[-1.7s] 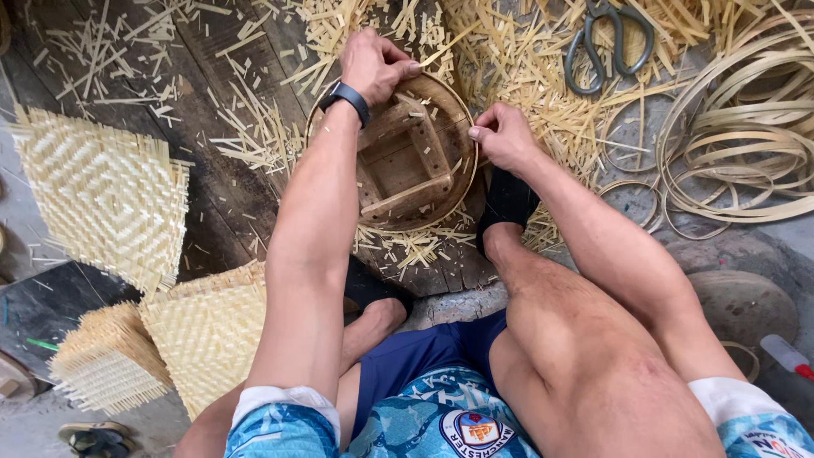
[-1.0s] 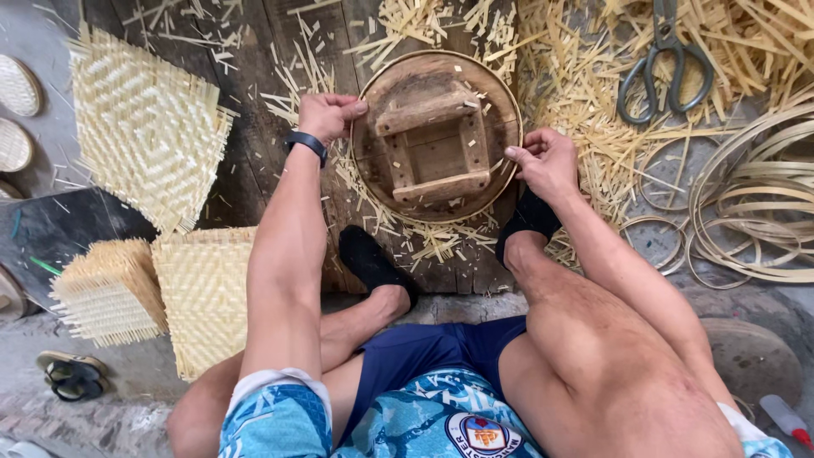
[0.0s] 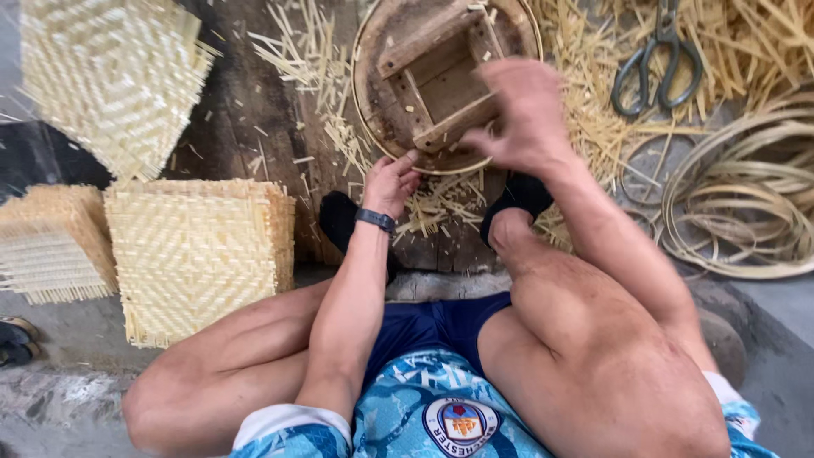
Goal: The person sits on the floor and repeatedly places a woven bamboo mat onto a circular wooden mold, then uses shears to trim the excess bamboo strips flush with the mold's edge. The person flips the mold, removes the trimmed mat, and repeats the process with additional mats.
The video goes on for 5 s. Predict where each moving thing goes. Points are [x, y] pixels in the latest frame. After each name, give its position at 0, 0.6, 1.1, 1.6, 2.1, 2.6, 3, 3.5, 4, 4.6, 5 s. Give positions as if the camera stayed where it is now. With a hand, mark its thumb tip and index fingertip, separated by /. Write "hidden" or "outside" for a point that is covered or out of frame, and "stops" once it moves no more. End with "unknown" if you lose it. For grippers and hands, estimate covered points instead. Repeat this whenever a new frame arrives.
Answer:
round wooden mold: [443, 79] [498, 42] [515, 124] [507, 146] [461, 69] [452, 76] stops
round woven bamboo tray: [448, 169] [459, 30] outside hidden hidden hidden hidden hidden hidden hidden hidden
square woven bamboo mat: [112, 79] [112, 79] [112, 79] [112, 79] [112, 79] [113, 79] outside [420, 68] [433, 72] [422, 66] [467, 78]
left hand: [408, 155]/[397, 153] [477, 143]/[425, 71] outside outside [267, 115]/[205, 81] [203, 126]/[182, 118] [105, 66]/[101, 67] [434, 184]/[432, 147] [346, 93]/[337, 91] [341, 92]/[333, 105] [431, 162]/[426, 154]
right hand: [479, 129]/[493, 74] [486, 67]/[463, 63] [590, 127]/[548, 107] [592, 133]/[547, 111] [551, 77]/[504, 67] [515, 123]/[504, 126] [514, 123]/[506, 157] [523, 92]/[525, 82] [524, 103]/[533, 93] [430, 135]/[430, 82] [436, 139]/[432, 83]

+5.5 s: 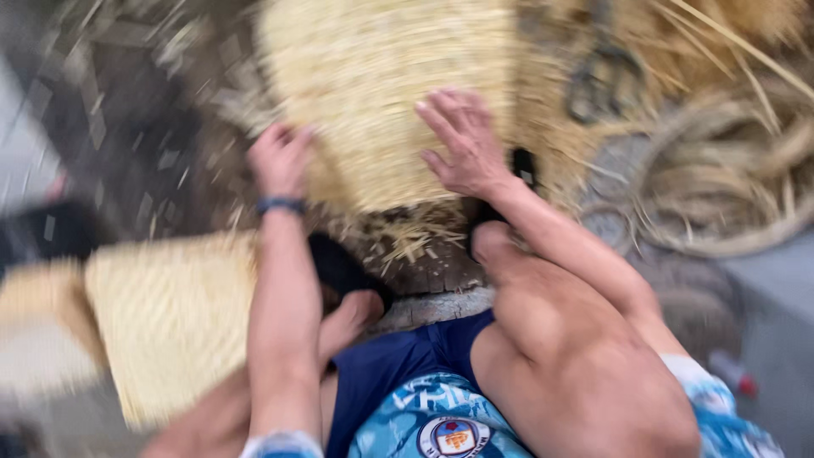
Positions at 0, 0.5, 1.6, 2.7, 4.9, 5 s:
square woven bamboo mat: [388, 95] [364, 74] [364, 173] [364, 173] [357, 127] [370, 110]
thin bamboo hoop: hidden hidden [483, 155] [383, 114] hidden [388, 120]
left hand: [308, 132]/[302, 132] [284, 130]/[271, 127] [268, 115]/[314, 131] [276, 107]/[273, 97] unknown
right hand: [423, 155]/[420, 104] [655, 197]/[664, 196] [747, 28]/[725, 79] [496, 72]/[496, 66] [385, 167]/[384, 109] [359, 176]/[344, 131]

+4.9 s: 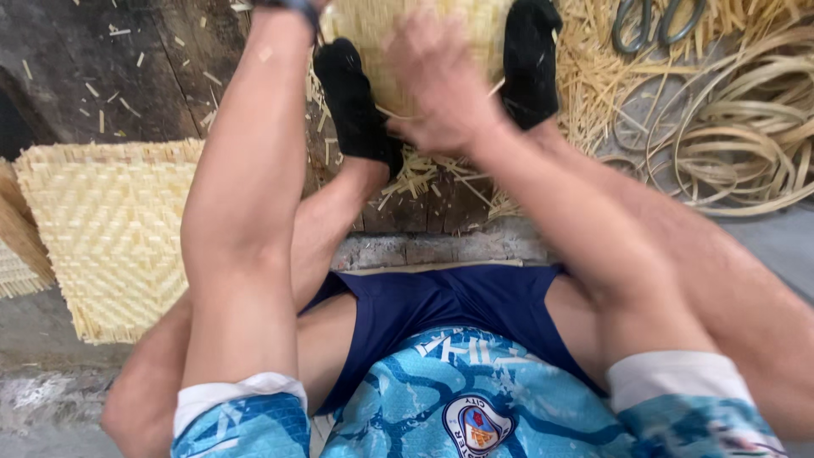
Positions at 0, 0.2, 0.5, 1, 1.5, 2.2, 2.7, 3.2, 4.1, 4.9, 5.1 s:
square woven bamboo mat: [407, 45] [430, 27] [421, 6] outside outside [406, 0] [395, 8] [409, 28] [413, 12] [412, 100] [431, 101]
thin bamboo hoop: hidden [428, 52] [421, 33] [412, 6] [410, 12] [403, 16] [400, 19] [414, 25] [410, 13] [433, 1] outside
right hand: [413, 110]/[424, 37] [382, 117]/[376, 56] [396, 28]/outside outside outside outside outside outside [511, 34]/[512, 32] outside [507, 3]/outside

